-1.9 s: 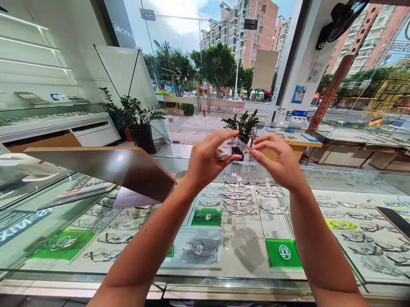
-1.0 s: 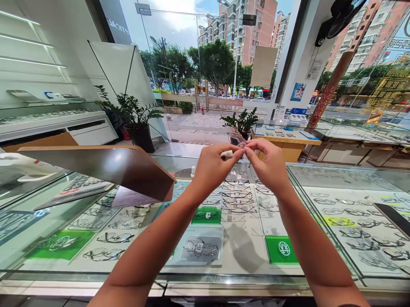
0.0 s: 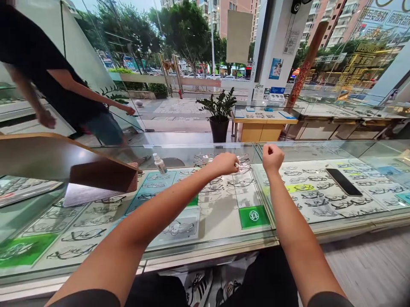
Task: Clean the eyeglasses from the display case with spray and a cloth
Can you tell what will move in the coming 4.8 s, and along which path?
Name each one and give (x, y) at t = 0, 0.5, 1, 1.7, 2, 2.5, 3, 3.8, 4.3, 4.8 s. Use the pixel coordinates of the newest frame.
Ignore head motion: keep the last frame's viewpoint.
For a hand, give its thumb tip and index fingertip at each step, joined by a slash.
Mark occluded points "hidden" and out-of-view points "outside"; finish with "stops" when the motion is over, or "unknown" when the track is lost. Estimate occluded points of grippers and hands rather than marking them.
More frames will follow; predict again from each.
thin dark-framed eyeglasses: (242, 165) (248, 165) (247, 161) (242, 160) (204, 159) (190, 164) (195, 169) (197, 170) (198, 170) (201, 167)
beige cleaning cloth: (236, 165) hidden hidden (237, 156) (189, 157) (177, 167) (181, 172) stops
left hand: (236, 170)/(236, 170) (242, 175)/(242, 172) (239, 167)/(239, 166) (238, 161)/(236, 162) (205, 157)/(201, 163) (189, 164)/(189, 167) (194, 170)/(194, 174) (196, 170)/(196, 176) (196, 170)/(196, 175) (192, 169)/(192, 173)
right hand: (266, 145)/(267, 154) (262, 144)/(265, 154) (262, 145)/(267, 155) (261, 146)/(262, 153) (251, 151)/(253, 154) (193, 169)/(200, 161) (197, 174)/(202, 165) (197, 176)/(203, 166) (200, 177)/(203, 166) (216, 165)/(214, 158)

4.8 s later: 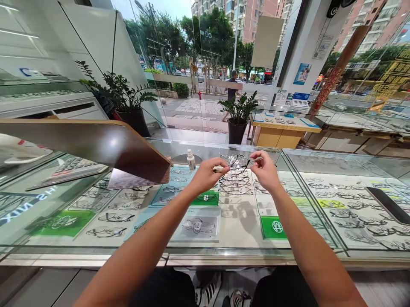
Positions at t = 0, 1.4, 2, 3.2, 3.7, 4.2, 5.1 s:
thin dark-framed eyeglasses: (237, 166) (241, 165) (235, 162) (214, 156) (225, 157) (236, 163) (236, 167)
beige cleaning cloth: (218, 169) (222, 172) (217, 168) (199, 157) (208, 162) (220, 171) (219, 170)
left hand: (230, 168)/(227, 172) (234, 172)/(232, 176) (231, 166)/(228, 170) (214, 151)/(212, 155) (224, 158)/(221, 162) (234, 168)/(232, 172) (234, 168)/(234, 174)
right hand: (251, 166)/(251, 158) (258, 164)/(264, 156) (257, 166)/(251, 163) (246, 179)/(233, 171) (252, 178)/(238, 171) (246, 176)/(236, 174) (230, 176)/(230, 174)

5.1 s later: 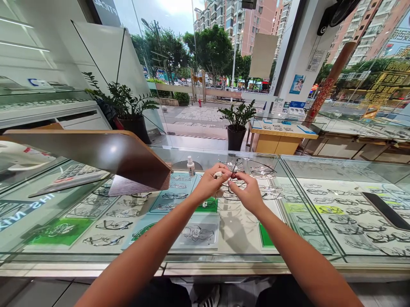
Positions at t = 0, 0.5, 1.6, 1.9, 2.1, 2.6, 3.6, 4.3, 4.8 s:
thin dark-framed eyeglasses: (234, 173) (239, 173) (241, 174) (237, 177) (233, 181) (229, 185) (239, 176) (245, 170) (244, 171)
beige cleaning cloth: (218, 176) hidden (190, 194) stops
small white spray bottle: (191, 166) (191, 166) (194, 161) (197, 171) (204, 176) (215, 183) (219, 183) (191, 161) (191, 164)
left hand: (232, 174)/(232, 179) (207, 184)/(206, 184) (205, 159)/(203, 161) (197, 150)/(207, 174) (210, 157)/(214, 179) (226, 170)/(222, 185) (233, 181)/(223, 190) (196, 163)/(194, 162) (195, 166)/(193, 163)
right hand: (229, 182)/(229, 180) (235, 175)/(233, 178) (239, 174)/(236, 179) (234, 177)/(232, 184) (230, 181)/(228, 189) (227, 185)/(222, 192) (237, 174)/(231, 177) (246, 168)/(241, 170) (245, 169)/(239, 172)

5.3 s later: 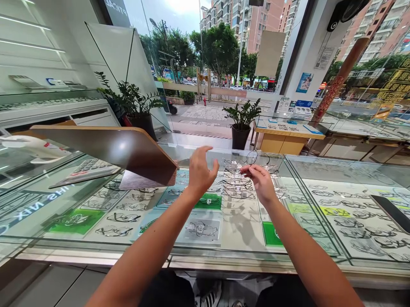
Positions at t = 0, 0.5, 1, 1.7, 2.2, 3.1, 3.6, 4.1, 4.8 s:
beige cleaning cloth: (196, 190) (196, 190) (198, 188) (218, 172) (233, 183) (236, 183) (234, 180) stops
left hand: (215, 160)/(213, 150) (199, 188)/(199, 184) (204, 180)/(199, 181) (217, 158)/(220, 163) (232, 169)/(231, 175) (241, 178)/(243, 185) (242, 185)/(244, 177) (242, 185)/(244, 182) (245, 181)/(244, 170)
right hand: (249, 168)/(244, 170) (248, 169)/(242, 173) (248, 169)/(242, 173) (243, 173)/(238, 178) (249, 168)/(243, 169) stops

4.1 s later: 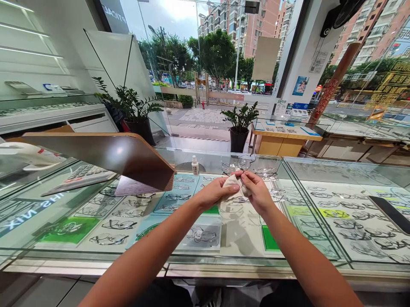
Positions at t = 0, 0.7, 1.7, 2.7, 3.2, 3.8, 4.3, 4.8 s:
thin dark-framed eyeglasses: (243, 175) (242, 174) (242, 173) (240, 173) (241, 173) (241, 173) (239, 176) (234, 180)
beige cleaning cloth: (233, 183) (233, 183) (236, 186) (236, 188) (237, 188) (237, 187) (233, 190) (225, 178)
left hand: (239, 189)/(242, 185) (243, 185)/(242, 174) (241, 188)/(242, 186) (244, 190)/(240, 190) (241, 188)/(242, 188) (241, 187)/(241, 186) (236, 176)/(241, 179) (223, 164)/(229, 174)
right hand: (241, 175)/(236, 175) (240, 175)/(237, 174) (243, 173)/(243, 177) (241, 175)/(241, 179) (242, 174)/(243, 178) (242, 174)/(242, 178) (244, 173)/(244, 176) (236, 179)/(236, 184)

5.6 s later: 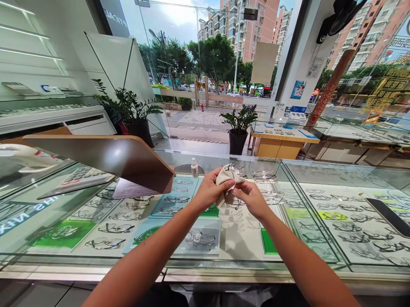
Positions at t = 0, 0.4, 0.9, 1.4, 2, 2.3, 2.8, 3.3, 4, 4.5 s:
thin dark-framed eyeglasses: (234, 184) (231, 185) (232, 186) (234, 184) (233, 184) (232, 185) (246, 174) (247, 173) (238, 180) (239, 183)
beige cleaning cloth: (225, 182) (226, 183) (224, 183) (227, 179) (227, 178) (226, 179) (218, 176) hidden hidden hidden
left hand: (236, 181)/(231, 178) (227, 172)/(227, 181) (233, 177)/(228, 182) (236, 182)/(231, 176) (232, 177)/(231, 178) (232, 177)/(227, 183) (215, 160)/(219, 165) (218, 173)/(220, 179) (232, 184)/(228, 161) (237, 189)/(233, 172)
right hand: (231, 189)/(229, 189) (231, 188)/(229, 190) (230, 192)/(228, 192) (234, 187)/(232, 188) (235, 187)/(235, 189) (230, 191)/(227, 189) (249, 174)/(249, 176) (252, 172)/(251, 175) (243, 181)/(244, 187) (245, 184)/(245, 191)

